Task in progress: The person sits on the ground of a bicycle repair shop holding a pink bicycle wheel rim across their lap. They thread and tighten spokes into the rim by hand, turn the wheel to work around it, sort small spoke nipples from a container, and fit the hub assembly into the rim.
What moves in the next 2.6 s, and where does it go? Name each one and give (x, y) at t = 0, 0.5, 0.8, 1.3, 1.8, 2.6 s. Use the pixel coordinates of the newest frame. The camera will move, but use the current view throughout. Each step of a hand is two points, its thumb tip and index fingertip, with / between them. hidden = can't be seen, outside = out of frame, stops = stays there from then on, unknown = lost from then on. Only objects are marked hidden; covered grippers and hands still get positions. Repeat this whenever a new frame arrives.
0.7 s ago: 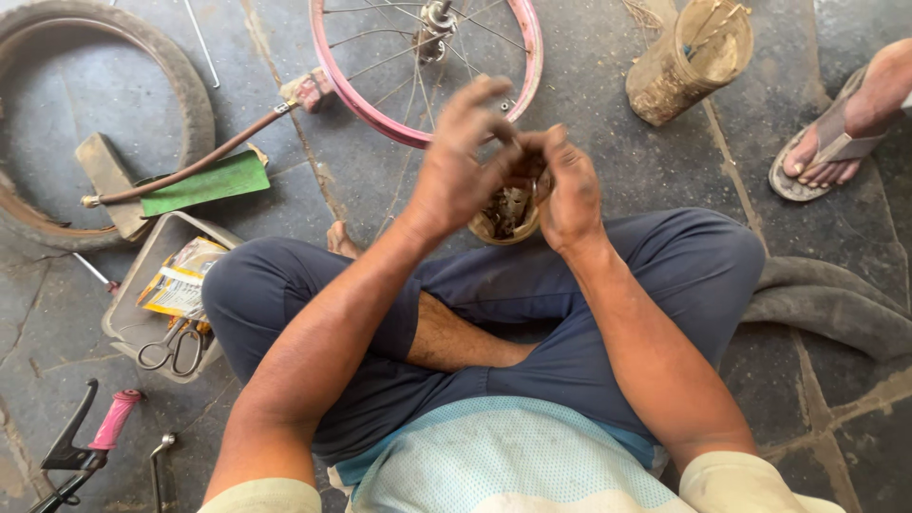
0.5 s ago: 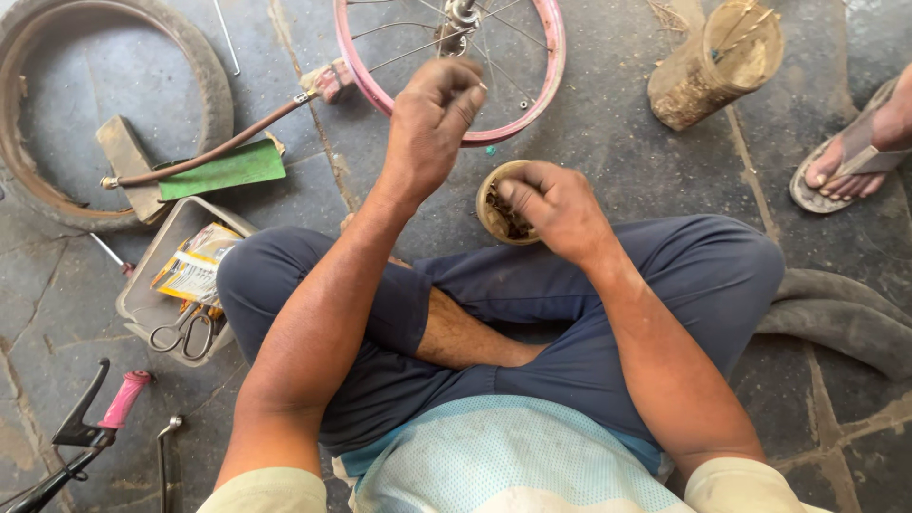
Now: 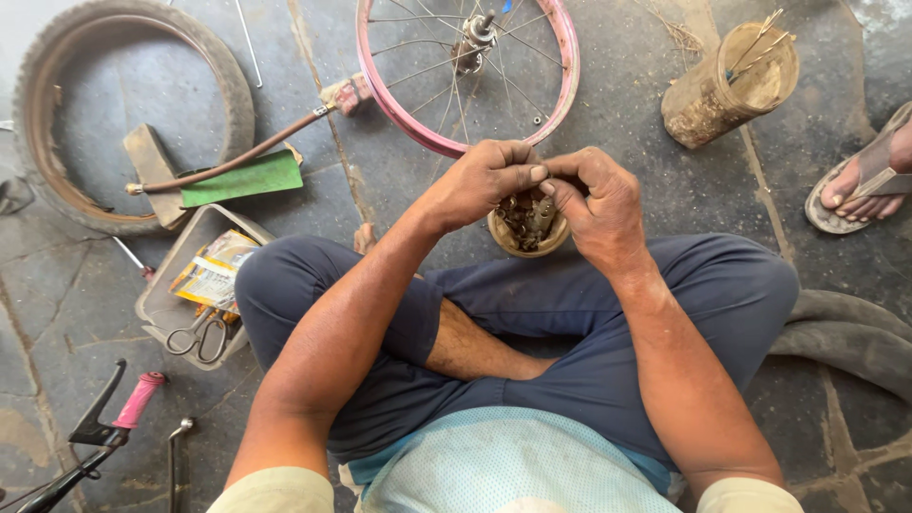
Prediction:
pink spoked bicycle wheel: (467, 48) (471, 49) (469, 48) (481, 73) (520, 141) (452, 170)
small metal spoke nipple: (544, 174) (571, 139) hidden hidden hidden (534, 220)
left hand: (543, 170)/(541, 183) (512, 154)/(514, 118) (503, 145)/(507, 123) (546, 121)/(528, 108) (519, 131)/(522, 142) (455, 181)/(506, 174)
right hand: (546, 179)/(550, 172) (574, 140)/(574, 139) (559, 132)/(564, 128) (588, 113)/(578, 96) (620, 168)/(630, 160) (534, 225)/(544, 216)

